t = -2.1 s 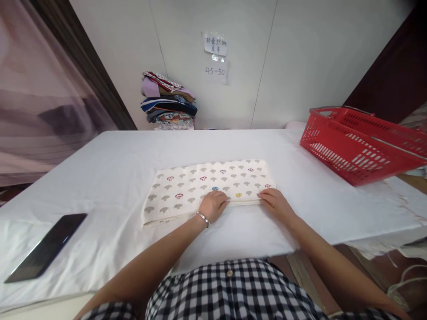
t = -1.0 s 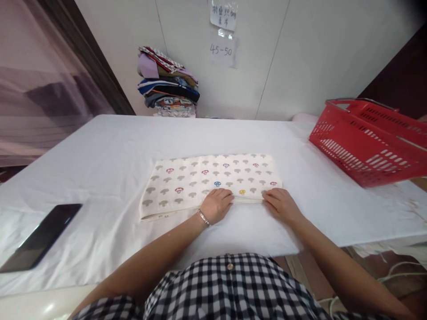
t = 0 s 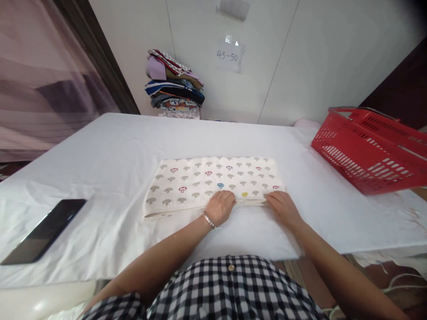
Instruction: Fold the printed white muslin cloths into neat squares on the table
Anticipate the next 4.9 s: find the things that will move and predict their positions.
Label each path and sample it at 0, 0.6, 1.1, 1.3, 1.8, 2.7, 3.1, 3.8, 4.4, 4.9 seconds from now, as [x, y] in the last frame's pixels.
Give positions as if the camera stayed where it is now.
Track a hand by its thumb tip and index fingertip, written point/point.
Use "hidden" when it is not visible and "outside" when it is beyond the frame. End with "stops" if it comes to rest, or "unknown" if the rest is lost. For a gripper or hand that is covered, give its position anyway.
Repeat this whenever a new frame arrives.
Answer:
left hand: [235, 203]/[234, 203] [236, 206]/[237, 203] [236, 202]/[235, 201] [236, 200]/[234, 200] [236, 203]/[239, 195] [237, 200]/[234, 199] [240, 199]/[242, 198] [239, 200]/[239, 201] [236, 198]/[236, 200] [236, 200]/[235, 201]
right hand: [271, 203]/[263, 199] [269, 205]/[263, 200] [271, 203]/[263, 197] [267, 206]/[263, 197] [273, 198]/[265, 193] [273, 196]/[264, 192] [273, 200]/[265, 196] [234, 174]/[230, 166] [215, 172]/[211, 163] [205, 176]/[200, 164]

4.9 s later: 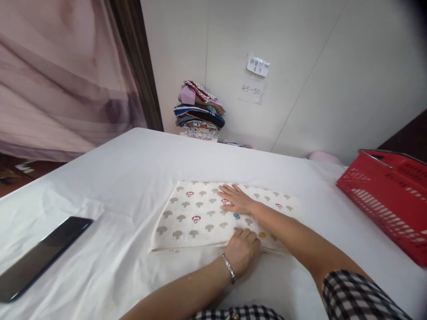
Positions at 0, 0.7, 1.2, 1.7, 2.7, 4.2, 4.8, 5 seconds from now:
printed white muslin cloth: [228, 213] [231, 212] [231, 212] [231, 211] [231, 212] [237, 216] stops
left hand: [257, 246]/[256, 247] [258, 244]/[260, 243] [257, 241]/[262, 239] [259, 242]/[264, 240] [258, 245]/[262, 245] [236, 244]/[240, 240] [159, 243]/[174, 228] [153, 246]/[172, 227]
right hand: [223, 208]/[218, 193] [273, 198]/[272, 187] [300, 202]/[303, 199] [306, 214]/[311, 217] [308, 231]/[315, 216] [274, 226]/[272, 210] [265, 229]/[262, 213] [259, 235]/[256, 218]

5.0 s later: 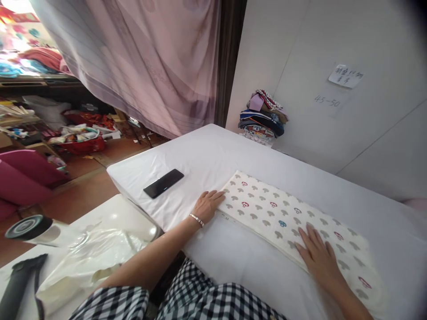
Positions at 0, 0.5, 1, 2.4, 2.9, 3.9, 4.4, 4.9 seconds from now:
printed white muslin cloth: [281, 216] [279, 215] [275, 212] [277, 213] [278, 213] [269, 214] stops
left hand: [214, 204]/[227, 198] [220, 188]/[225, 182] [241, 196]/[237, 183] [243, 195]/[240, 183] [234, 185]/[228, 177] [231, 176]/[224, 182] [226, 177]/[221, 184] [233, 171]/[235, 168]
right hand: [299, 245]/[299, 229] [288, 222]/[288, 208] [271, 201]/[273, 193] unknown

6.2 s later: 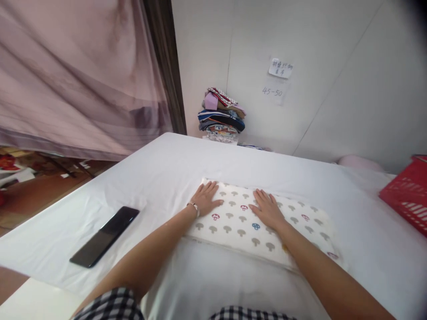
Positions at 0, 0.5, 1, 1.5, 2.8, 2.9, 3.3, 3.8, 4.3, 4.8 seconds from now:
printed white muslin cloth: [250, 220] [248, 217] [249, 217] [248, 217] [252, 218] [252, 218] [252, 218] [257, 218] [261, 222] [261, 222]
left hand: [222, 202]/[219, 187] [220, 199]/[218, 185] [220, 198]/[218, 184] [221, 198]/[219, 184] [209, 232]/[213, 212] [209, 231]/[213, 212] [202, 217]/[199, 202] [203, 213]/[196, 201] [244, 250]/[249, 237] [250, 246]/[252, 239]
right hand: [251, 206]/[254, 193] [245, 205]/[248, 192] [305, 217]/[310, 206] [312, 215]/[315, 207] [341, 241]/[341, 246] [336, 240]/[339, 247] [334, 240]/[336, 243] [340, 239]/[341, 231] [314, 263]/[303, 243] [306, 265]/[292, 249]

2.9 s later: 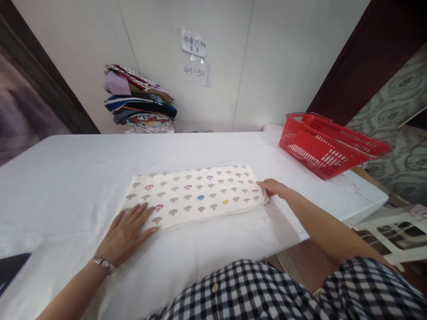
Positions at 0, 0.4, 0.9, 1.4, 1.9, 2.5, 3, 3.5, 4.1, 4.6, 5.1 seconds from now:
left hand: [152, 227]/[153, 208] [139, 218]/[133, 205] [140, 214]/[129, 206] [190, 224]/[193, 211] [195, 217]/[198, 212] [195, 195]/[190, 183] [196, 185]/[190, 175] [193, 182]/[188, 172] [165, 184]/[158, 175] [135, 210]/[127, 209] [139, 206]/[135, 213]
right hand: [256, 183]/[259, 187] [254, 183]/[257, 185] [258, 182]/[260, 176] [241, 204]/[235, 195] [237, 208]/[229, 203] [220, 187]/[218, 177] [208, 182]/[207, 172] [204, 181]/[202, 171] [228, 173]/[228, 166] unknown

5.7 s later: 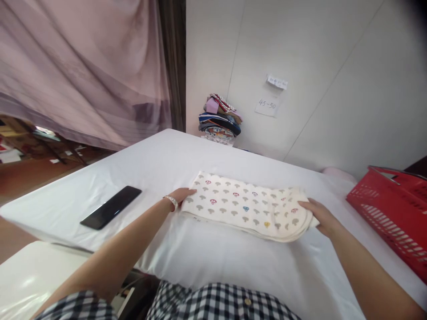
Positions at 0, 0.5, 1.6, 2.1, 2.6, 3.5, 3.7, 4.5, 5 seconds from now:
printed white muslin cloth: [242, 205] [216, 200] [217, 197] [214, 197] [211, 196] [216, 195] [219, 195] [221, 197] [218, 198]
right hand: [298, 203]/[295, 200] [202, 188]/[204, 184] [198, 191]/[200, 188] [191, 188]/[195, 187] [214, 197]/[213, 188] [235, 217]/[233, 196] [250, 217]/[252, 195] [237, 240]/[227, 228] [226, 191]/[232, 179]

